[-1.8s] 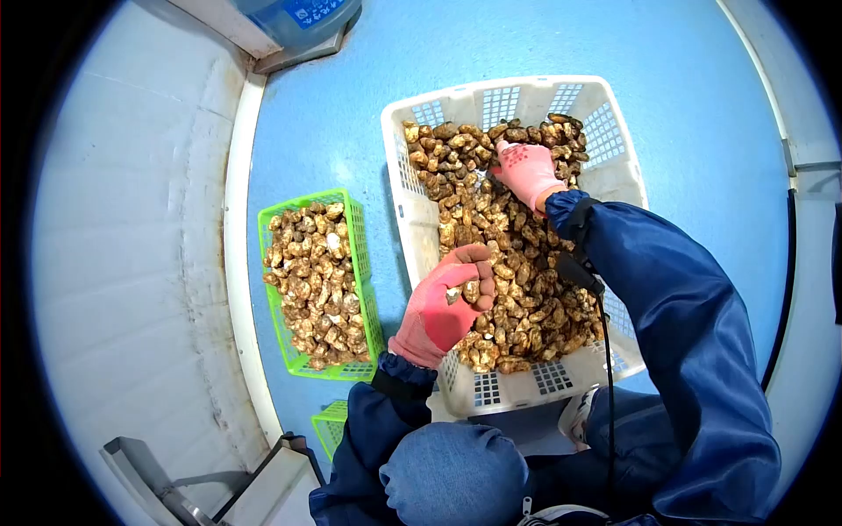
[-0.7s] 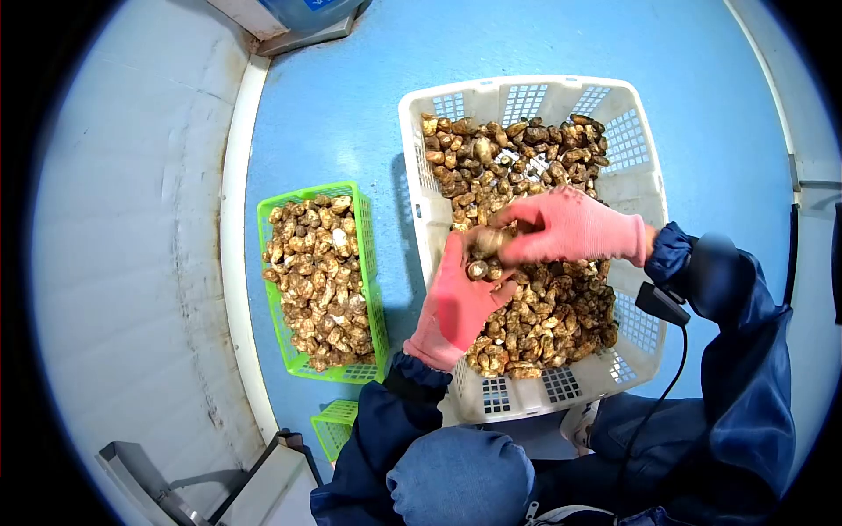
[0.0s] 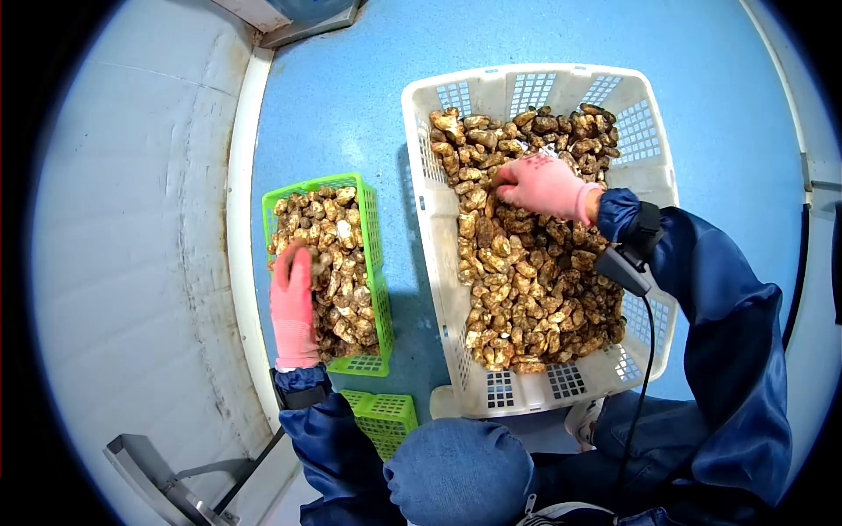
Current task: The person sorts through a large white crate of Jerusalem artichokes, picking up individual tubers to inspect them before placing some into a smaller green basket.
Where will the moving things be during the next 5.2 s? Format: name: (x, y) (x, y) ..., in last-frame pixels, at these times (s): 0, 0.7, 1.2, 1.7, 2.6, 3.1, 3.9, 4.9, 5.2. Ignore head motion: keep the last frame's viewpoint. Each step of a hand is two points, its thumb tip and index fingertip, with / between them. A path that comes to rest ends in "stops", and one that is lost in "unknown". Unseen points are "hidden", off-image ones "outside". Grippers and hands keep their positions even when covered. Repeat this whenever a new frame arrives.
pale knobby tuber: (497, 184) (474, 275) (492, 287) (499, 293) (493, 297) (493, 304) hidden hidden hidden
brown knobby tuber: hidden hidden hidden hidden (500, 227) (465, 247) (401, 283) hidden hidden
oblong tan tuber: hidden hidden hidden hidden hidden hidden hidden (499, 165) (471, 260)
left hand: (299, 251)/(302, 241) (478, 273)/(481, 233) (477, 262)/(501, 246) (492, 266)/(513, 251) (489, 245)/(504, 234) (501, 258)/(514, 247) (382, 274)/(384, 264) (471, 264)/(483, 254) (457, 243)/(473, 239)
right hand: (505, 189)/(503, 183) (485, 173)/(479, 157) (494, 208)/(495, 204) (512, 157)/(523, 142) (517, 219)/(505, 221) (496, 177)/(504, 164) (488, 207)/(498, 197) (514, 175)/(524, 177) (496, 261)/(494, 247)

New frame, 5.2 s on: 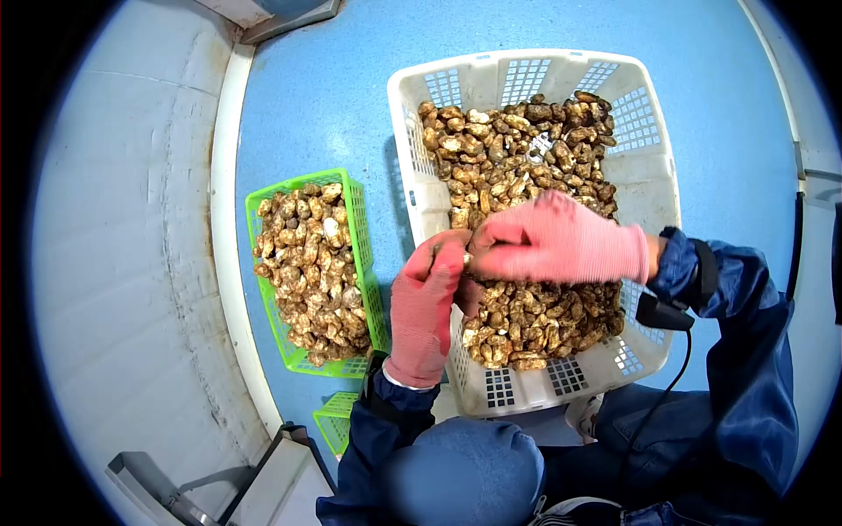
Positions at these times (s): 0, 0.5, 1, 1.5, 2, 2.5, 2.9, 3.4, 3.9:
oblong tan tuber: (467, 259) (439, 271) (464, 301) (400, 314) hidden hidden hidden hidden hidden
small tan tuber: hidden hidden (493, 167) (402, 284) hidden hidden hidden hidden hidden
handful of brown tubers: hidden hidden hidden hidden hidden (493, 275) (497, 277) (489, 294) hidden
left hand: (452, 241)/(468, 236) (399, 245)/(441, 245) (472, 273)/(486, 250) (373, 282)/(401, 268) (363, 293)/(369, 247) (478, 250)/(493, 233) (476, 261)/(500, 242) (497, 270)/(511, 256) (509, 258)/(516, 243)
right hand: (494, 260)/(491, 244) (498, 220)/(512, 207) (508, 173)/(496, 154) (519, 182)/(504, 177) (500, 188)/(502, 186) (531, 130)/(537, 124) (505, 135)/(509, 127) (487, 139)/(495, 130) (526, 233)/(513, 242)

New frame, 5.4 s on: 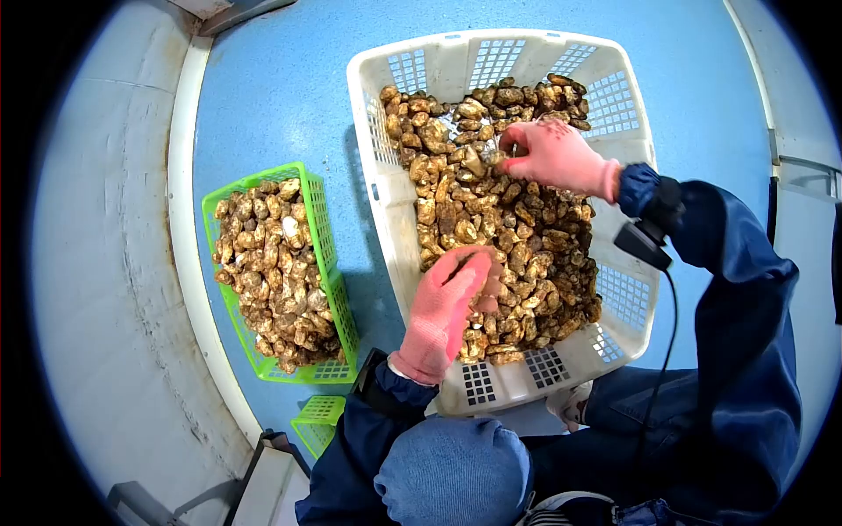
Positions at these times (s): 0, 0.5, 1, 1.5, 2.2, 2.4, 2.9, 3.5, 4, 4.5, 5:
handful of brown tubers: hidden hidden hidden (454, 284) (475, 324) (468, 325) (472, 326) (468, 328) (419, 307) hidden hidden
brown knobby tuber: hidden hidden (496, 138) (463, 240) hidden hidden hidden hidden hidden hidden hidden
small tan tuber: hidden hidden hidden hidden hidden hidden (488, 169) (495, 150) (422, 281) hidden hidden
pale knobby tuber: hidden hidden hidden hidden hidden hidden hidden hidden hidden (502, 164) (435, 189)
left hand: (476, 261)/(488, 248) (479, 247)/(485, 242) (486, 283)/(489, 274) (408, 242)/(456, 217) (499, 338)/(495, 298) (489, 332)/(495, 300) (485, 320)/(486, 281) (465, 295)/(476, 273) (373, 267)/(413, 251) (264, 349)/(258, 319) (455, 269)/(472, 243)
right hand: (503, 162)/(510, 144) (481, 170)/(481, 153) (513, 123)/(480, 124) (489, 242)/(453, 213) (497, 199)/(490, 171) (492, 191)/(477, 165) (498, 173)/(480, 155) (511, 164)/(469, 137) (473, 151)/(473, 144) (514, 147)/(500, 149) (445, 191)/(436, 162)

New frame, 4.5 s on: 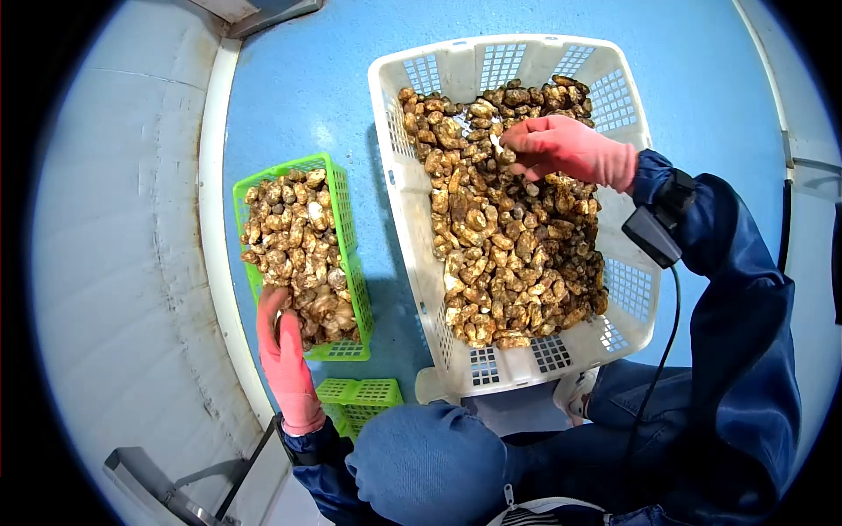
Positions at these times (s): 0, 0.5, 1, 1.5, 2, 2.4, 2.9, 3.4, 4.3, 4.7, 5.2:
pale knobby tuber: (505, 155) (444, 176) (466, 255) (481, 271) (463, 240) (448, 277) (452, 298) (413, 306) hidden hidden hidden
oblong brown tuber: hidden hidden hidden hidden (451, 210) (425, 298) (414, 307) (403, 316) hidden hidden hidden
left hand: (284, 311)/(281, 287) (459, 244)/(476, 225) (434, 223)/(474, 220) (463, 251)/(482, 255) (434, 222)/(452, 198) (429, 253)/(457, 240) (469, 297)/(478, 273) (419, 280)/(424, 278) (428, 233)/(441, 209) (419, 233)/(447, 220) (420, 233)/(453, 230)
right hand: (515, 139)/(504, 142) (452, 177)/(446, 153) (470, 234)/(477, 221) (477, 136)/(473, 129) (461, 182)/(455, 200) (451, 167)/(462, 153) (449, 122)/(465, 117) (448, 138)/(473, 123) (475, 234)/(462, 218) (444, 177)/(433, 147) (504, 159)/(496, 159)

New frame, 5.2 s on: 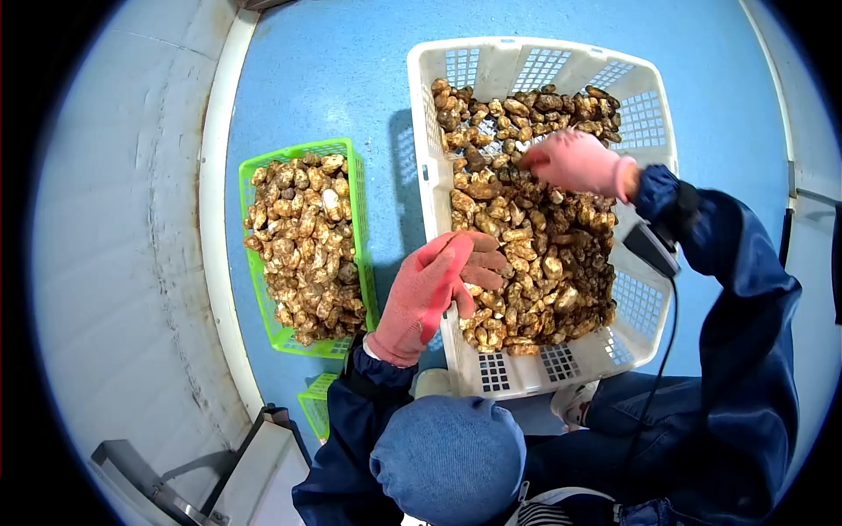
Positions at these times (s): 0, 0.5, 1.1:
left hand: (462, 238)/(488, 235) (505, 267)/(505, 237) (488, 249)/(497, 249)
right hand: (537, 166)/(526, 164) (494, 156)/(495, 142) (473, 144)/(488, 141)

